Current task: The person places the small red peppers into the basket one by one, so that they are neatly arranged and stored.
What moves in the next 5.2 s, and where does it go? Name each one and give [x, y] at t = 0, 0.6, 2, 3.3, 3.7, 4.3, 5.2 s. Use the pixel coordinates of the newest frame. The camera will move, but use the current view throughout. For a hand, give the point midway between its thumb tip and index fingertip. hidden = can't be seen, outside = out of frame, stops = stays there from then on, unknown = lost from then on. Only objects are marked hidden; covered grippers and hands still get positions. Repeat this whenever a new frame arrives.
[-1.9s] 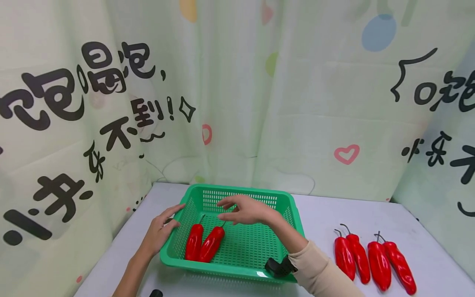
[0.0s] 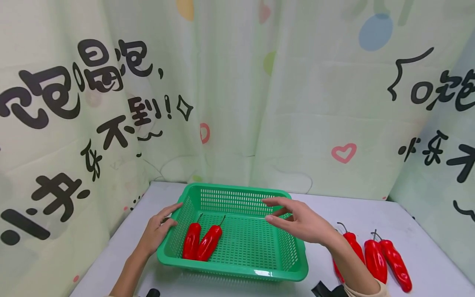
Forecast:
right hand: [271, 209] [280, 212] [301, 216] [326, 219] [330, 223] [335, 227] [342, 235]

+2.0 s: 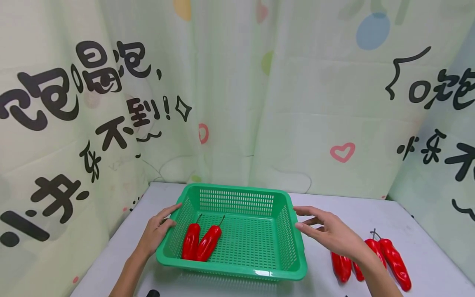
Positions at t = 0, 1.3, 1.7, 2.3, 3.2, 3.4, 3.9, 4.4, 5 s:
right hand: [300, 216] [324, 218] [329, 223] [334, 226] [341, 234] [342, 236] [338, 240] [332, 243] [333, 243]

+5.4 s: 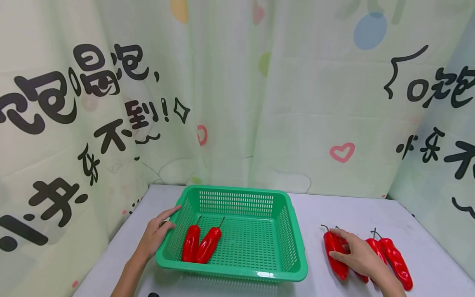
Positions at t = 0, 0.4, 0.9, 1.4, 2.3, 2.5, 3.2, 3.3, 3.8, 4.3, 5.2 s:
small red pepper: [335, 255] [335, 252] [333, 247] [332, 241] [324, 225] [320, 223] [312, 217] [309, 216] [299, 212] [288, 209] [269, 209]
right hand: [334, 241] [334, 237] [333, 232] [331, 226] [324, 213] [321, 210] [312, 205] [309, 204] [299, 199] [288, 196] [270, 198]

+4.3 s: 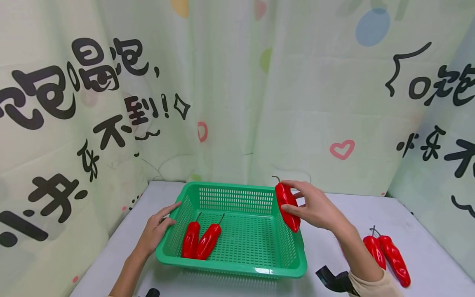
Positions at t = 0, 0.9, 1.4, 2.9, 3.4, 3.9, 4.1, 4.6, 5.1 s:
small red pepper: [288, 207] [269, 206] [259, 208] [242, 221] [236, 229] [241, 244] stops
right hand: [288, 194] [270, 195] [260, 198] [241, 213] [236, 220] [231, 221] [231, 220] [233, 212] [239, 209]

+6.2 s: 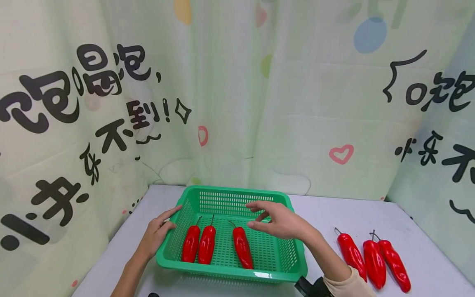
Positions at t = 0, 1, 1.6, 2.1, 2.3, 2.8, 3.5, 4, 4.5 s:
right hand: [254, 214] [271, 216] [278, 217] [286, 219] [289, 221] [298, 223] [310, 228] [320, 232] [328, 233]

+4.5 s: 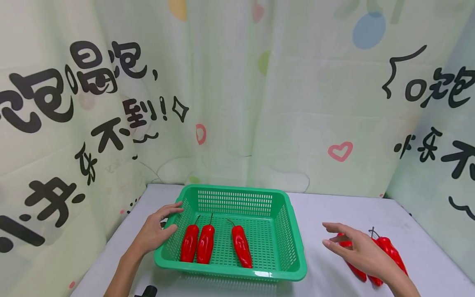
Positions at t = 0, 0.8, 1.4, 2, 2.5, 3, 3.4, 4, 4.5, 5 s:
small red pepper: [357, 271] [357, 271] [357, 271] [357, 271] [344, 257] [341, 257] [341, 256] [338, 249] [334, 246] [329, 246]
right hand: [327, 232] [336, 233] [341, 236] [343, 240] [342, 244] [342, 248] [342, 247] [338, 236] [333, 232] [329, 228]

